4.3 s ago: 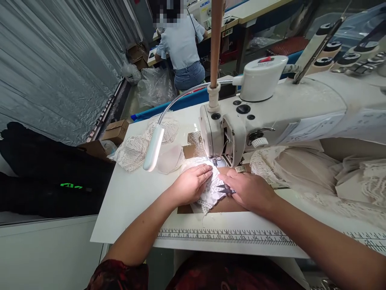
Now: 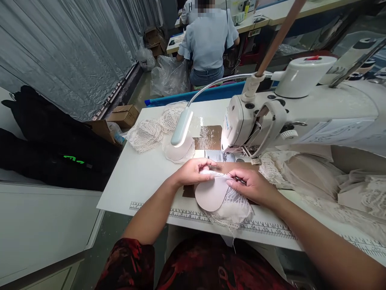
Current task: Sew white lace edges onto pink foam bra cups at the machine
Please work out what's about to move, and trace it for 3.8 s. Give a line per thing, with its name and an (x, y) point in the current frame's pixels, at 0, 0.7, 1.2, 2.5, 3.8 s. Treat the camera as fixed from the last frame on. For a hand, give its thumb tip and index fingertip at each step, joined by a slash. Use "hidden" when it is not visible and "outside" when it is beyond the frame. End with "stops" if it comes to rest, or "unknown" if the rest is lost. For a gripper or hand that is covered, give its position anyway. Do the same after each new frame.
black thread snips: (240, 180) (241, 180) (239, 184) (233, 181) (217, 209)
pink foam bra cup with white lace: (218, 198) (217, 196) (217, 203) (220, 203) (216, 209)
pink foam bra cup with white lace: (179, 148) (179, 148) (179, 148) (179, 148) (194, 156)
left hand: (216, 180)/(218, 167) (199, 183)/(195, 183) (218, 184)/(212, 179) (224, 182)/(223, 183) (196, 157)/(194, 142)
right hand: (227, 180)/(227, 183) (230, 181)/(229, 181) (225, 185)/(224, 185) (226, 181)/(222, 180) (227, 203)/(219, 206)

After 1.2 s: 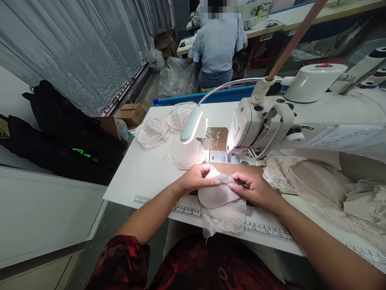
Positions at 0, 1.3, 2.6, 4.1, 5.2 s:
black thread snips: (242, 184) (237, 181) (219, 207) (230, 169) (225, 171)
pink foam bra cup with white lace: (221, 200) (224, 199) (219, 208) (251, 216) (251, 216)
pink foam bra cup with white lace: (188, 153) (188, 153) (198, 157) (207, 187) (208, 186)
left hand: (222, 182)/(216, 178) (228, 181)/(227, 183) (201, 156)/(200, 141) (210, 178)/(211, 172) (220, 175)/(220, 175)
right hand: (229, 185)/(228, 185) (231, 180)/(226, 180) (229, 202)/(221, 205) (219, 174)/(219, 174) (222, 174)/(220, 174)

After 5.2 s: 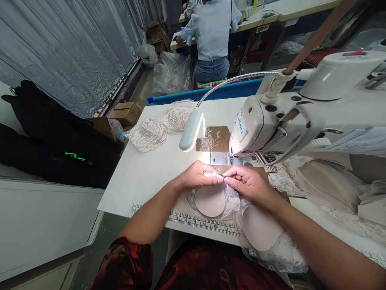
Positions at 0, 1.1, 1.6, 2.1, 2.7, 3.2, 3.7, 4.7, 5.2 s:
black thread snips: (229, 176) (233, 178) (232, 181) (231, 179) (231, 181) (233, 175) (237, 181) (243, 193) outside
pink foam bra cup with white lace: (264, 230) (264, 230) (264, 230) (264, 230) (264, 230) (264, 230) (213, 162) (178, 116) (178, 116)
pink foam bra cup with white lace: (212, 197) (211, 200) (214, 202) (215, 203) (215, 205) (217, 203) (213, 208) (145, 134) (145, 134)
left hand: (224, 182)/(224, 181) (215, 181)/(212, 180) (222, 185)/(221, 184) (222, 183)/(220, 184) (225, 187)/(215, 189) (224, 184)/(217, 186) (214, 199)/(209, 193) (169, 152)/(168, 140) (275, 230)/(279, 222)

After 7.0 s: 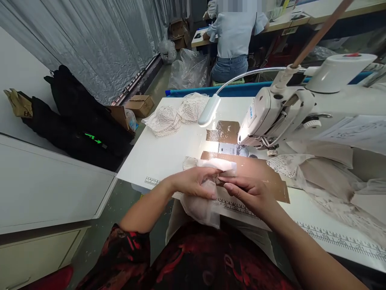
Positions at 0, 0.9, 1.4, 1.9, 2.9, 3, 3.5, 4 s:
black thread snips: (228, 184) (303, 196) stops
pink foam bra cup with white lace: (208, 184) (244, 191) (244, 195) (243, 200) (223, 204) (222, 205) (224, 210) (221, 209)
pink foam bra cup with white lace: (199, 205) (162, 166) (159, 161) (163, 159) stops
left hand: (218, 199)/(230, 180) (228, 196)/(229, 187) (172, 170)/(168, 160) (195, 197)/(202, 195) (216, 188)/(210, 200) (216, 188)/(210, 200) (225, 215)/(225, 197) (228, 205)/(225, 200)
right hand: (226, 186)/(216, 181) (251, 193)/(246, 192) unknown

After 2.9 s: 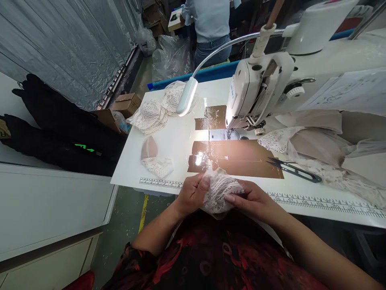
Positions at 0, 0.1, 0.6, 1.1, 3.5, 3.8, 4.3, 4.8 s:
pink foam bra cup with white lace: (218, 192) (218, 193) (220, 198) (218, 196) hidden (216, 202) (224, 198) (187, 140)
left hand: (207, 178)/(204, 190) (207, 178)/(204, 190) (219, 203)/(219, 184) (220, 193)/(218, 188) (201, 182)/(193, 160) (221, 209)/(220, 187) (227, 190)/(224, 193) (198, 136)/(194, 144)
right hand: (227, 201)/(219, 197) (225, 198)/(223, 200) (220, 196)/(221, 198) (219, 188)/(227, 197) unknown

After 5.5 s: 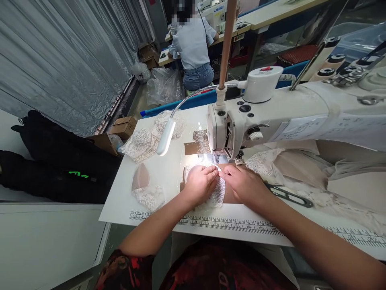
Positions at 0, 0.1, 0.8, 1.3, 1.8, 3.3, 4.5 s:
pink foam bra cup with white lace: (206, 184) (206, 180) (202, 164) (201, 162) (175, 183) (139, 185) (139, 185)
pink foam bra cup with white lace: (145, 187) (145, 187) (145, 187) (145, 187) (145, 187) hidden (216, 214)
left hand: (220, 177)/(224, 175) (220, 174)/(225, 171) (213, 167)/(220, 161) (212, 166)/(214, 156) (165, 174)/(164, 165) (175, 217)/(171, 189) (183, 215)/(190, 213)
right hand: (229, 178)/(223, 179) (231, 176)/(221, 175) (233, 174)/(219, 169) stops

